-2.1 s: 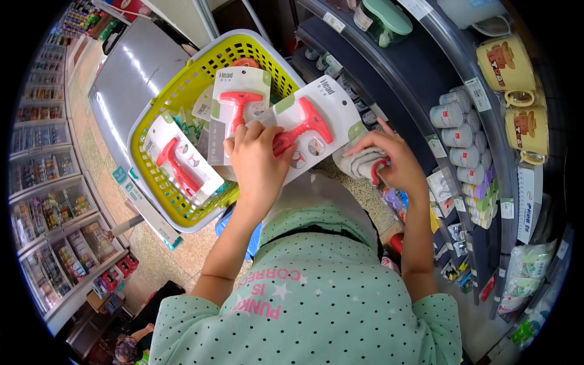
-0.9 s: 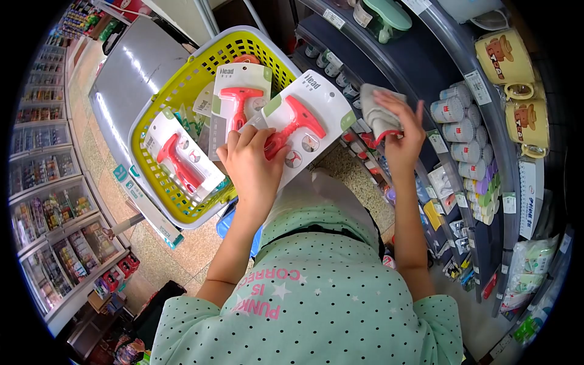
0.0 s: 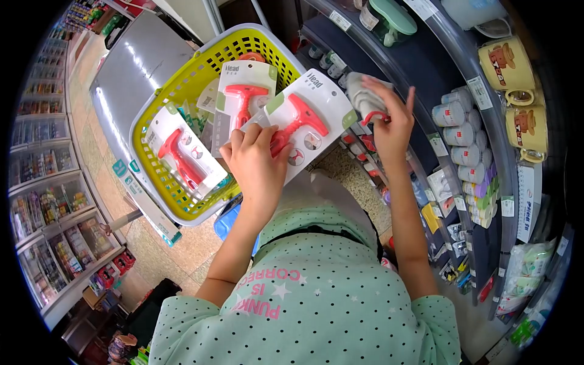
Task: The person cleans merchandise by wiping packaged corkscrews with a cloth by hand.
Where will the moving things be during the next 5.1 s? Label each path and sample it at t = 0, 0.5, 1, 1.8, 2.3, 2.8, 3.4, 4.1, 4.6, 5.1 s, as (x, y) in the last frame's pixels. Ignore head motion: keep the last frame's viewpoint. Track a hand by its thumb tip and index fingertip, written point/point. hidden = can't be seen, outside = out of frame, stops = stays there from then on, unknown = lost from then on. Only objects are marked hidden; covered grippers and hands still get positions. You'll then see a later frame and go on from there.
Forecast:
white blister pack with red T-shaped tool: (296, 124) (294, 126) (292, 126) (291, 127) (290, 128) (299, 132) (292, 120) (312, 126) stops
gray cloth with red trim: (367, 99) (341, 110) (324, 102) (308, 94) (343, 77) (361, 119) (353, 144) (367, 143) (344, 140) (347, 140)
left hand: (286, 145)/(275, 129) (284, 147)/(274, 130) (286, 147)/(274, 130) (286, 149)/(275, 132) (285, 149)/(274, 131) (278, 129)/(293, 112) (297, 156)/(290, 144) (294, 155)/(294, 142) (290, 148)/(295, 133) (285, 143)/(291, 130)
right hand: (379, 110)/(362, 86) (349, 112)/(329, 101) (347, 103)/(314, 90) (328, 95)/(298, 87) (353, 77)/(343, 62) (366, 126)/(357, 105) (363, 147)/(344, 132) (372, 147)/(356, 136) (357, 143)/(334, 134) (356, 138)/(337, 131)

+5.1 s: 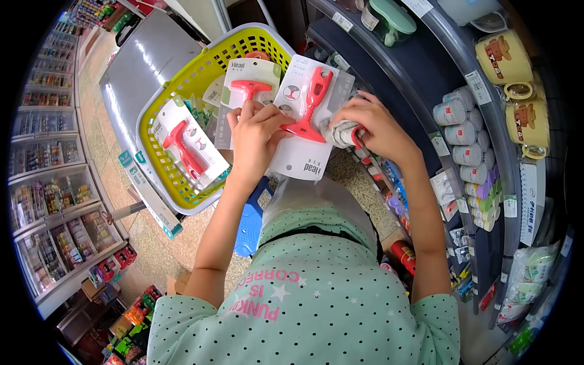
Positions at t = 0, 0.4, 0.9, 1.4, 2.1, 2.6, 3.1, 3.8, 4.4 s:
white blister pack with red T-shaped tool: (308, 115) (308, 113) (307, 112) (305, 112) (305, 112) (306, 113) (283, 122) (285, 127) (285, 127)
gray cloth with red trim: (345, 133) (368, 132) (335, 127) (351, 92) (342, 129) (352, 70) (346, 111) (345, 94) (356, 122)
left hand: (285, 134)/(290, 121) (286, 136)/(290, 119) (288, 138)/(292, 121) (287, 139)/(293, 120) (289, 140)/(292, 120) (290, 139)/(293, 120) (255, 139)/(265, 123) (284, 138)/(280, 123) (278, 137)/(279, 123)
right hand: (355, 132)/(336, 124) (379, 138)/(358, 122) (341, 132)/(325, 126) (353, 94)/(342, 88) (342, 135)/(328, 125) (361, 74)/(347, 59) (358, 118)/(336, 97) (344, 93)/(330, 85) (352, 126)/(343, 120)

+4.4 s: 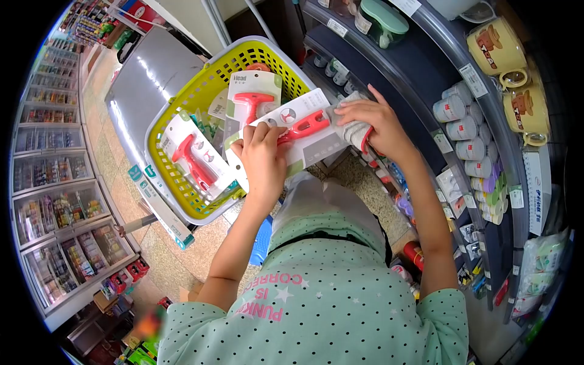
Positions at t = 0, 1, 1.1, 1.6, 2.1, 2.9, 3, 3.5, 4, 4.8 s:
white blister pack with red T-shaped tool: (288, 136) (287, 135) (286, 136) (285, 136) (285, 141) (280, 153) (279, 153) (286, 151) (279, 147) (284, 148)
gray cloth with red trim: (356, 126) (338, 107) (348, 120) (364, 160) (306, 151) (281, 141) (280, 132) (319, 102) (306, 167) (335, 115)
left hand: (282, 145)/(282, 132) (280, 146)/(281, 131) (282, 145)/(281, 130) (283, 145)/(281, 130) (283, 149)/(280, 139) (281, 159)/(274, 150) (283, 159)/(275, 150) (286, 156)/(280, 147) (279, 155)/(272, 147) (283, 155)/(278, 148)
right hand: (353, 130)/(343, 125) (342, 108)/(327, 99) (348, 121)/(335, 113) (364, 162)/(353, 159) (315, 150)/(290, 144) (299, 128)/(267, 131) (298, 126)/(270, 127) (327, 104)/(314, 98) (315, 166)/(294, 165) (348, 115)/(328, 105)

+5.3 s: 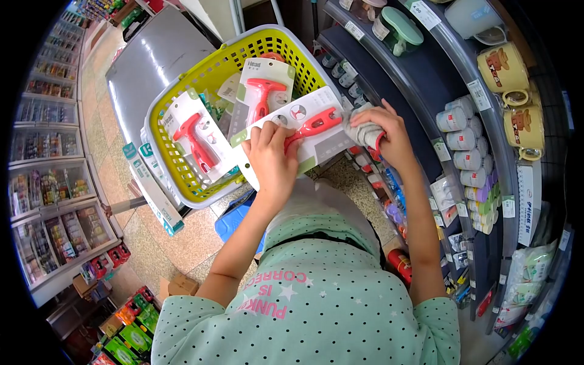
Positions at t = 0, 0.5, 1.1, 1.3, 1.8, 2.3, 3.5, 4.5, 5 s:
white blister pack with red T-shaped tool: (296, 135) (295, 137) (293, 140) (292, 141) (295, 139) (327, 107) (456, 279) (461, 317) (470, 318)
gray cloth with red trim: (366, 130) (343, 78) (290, 85) (291, 84) (291, 84) (291, 84) (291, 84) hidden hidden
left hand: (298, 142)/(291, 135) (297, 142)/(291, 134) (295, 154)/(290, 135) (295, 157)/(290, 137) (296, 159)/(291, 137) (310, 183)/(307, 177) (439, 294)/(433, 295) (450, 323)/(456, 318) (460, 322)/(465, 317)
right hand: (367, 128)/(357, 124) (357, 84)/(334, 64) (315, 86)/(302, 69) (341, 110)/(341, 92) (352, 136)/(350, 130) (387, 148)/(384, 137) (423, 313)/(427, 312) (440, 325)/(441, 325) (457, 325)/(457, 324)

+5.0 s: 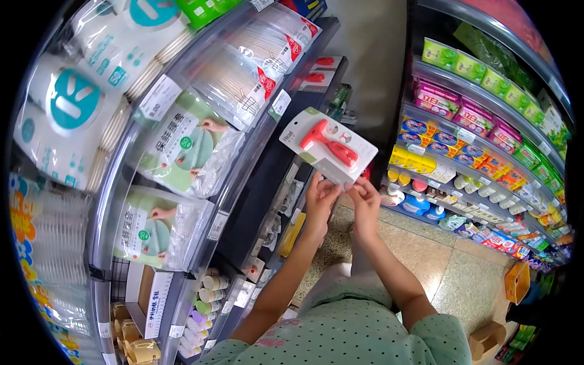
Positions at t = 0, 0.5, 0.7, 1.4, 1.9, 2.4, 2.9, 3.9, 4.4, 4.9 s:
white blister pack with red T-shaped tool: (328, 144) (308, 97) (306, 95) (298, 99) (303, 100) (307, 96) (305, 101) stops
left hand: (340, 187)/(330, 170) (315, 117)/(308, 113) (307, 113)/(303, 111) (301, 112)/(297, 111) (305, 115)/(301, 113) (314, 111)/(303, 108) (323, 114)/(312, 112) (294, 220)/(284, 211) (283, 342)/(269, 337) outside
right hand: (348, 185)/(349, 179) (323, 116)/(323, 112) (316, 110)/(317, 107) (328, 128)/(324, 118) (327, 131)/(321, 121) (325, 132)/(319, 123) (328, 135)/(321, 127) (292, 205)/(282, 199) (282, 327)/(271, 324) outside

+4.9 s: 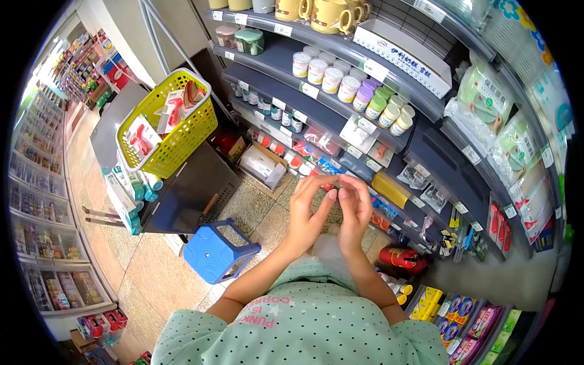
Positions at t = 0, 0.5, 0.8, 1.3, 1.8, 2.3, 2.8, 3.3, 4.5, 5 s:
left hand: (334, 193)/(335, 179) (345, 156)/(347, 150) (364, 135)/(368, 129) (388, 123)/(393, 117) (406, 123)/(409, 118) (420, 125)/(426, 118) (323, 80)/(326, 72) (206, 89)/(206, 83) (182, 96)/(180, 95) (178, 86)/(177, 87)
right hand: (341, 191)/(342, 178) (348, 151)/(347, 139) (365, 129)/(362, 117) (392, 116)/(388, 104) (409, 117)/(406, 105) (430, 129)/(435, 119) (338, 85)/(343, 73) (228, 83)/(229, 72) (182, 92)/(192, 80) (185, 85)/(186, 78)

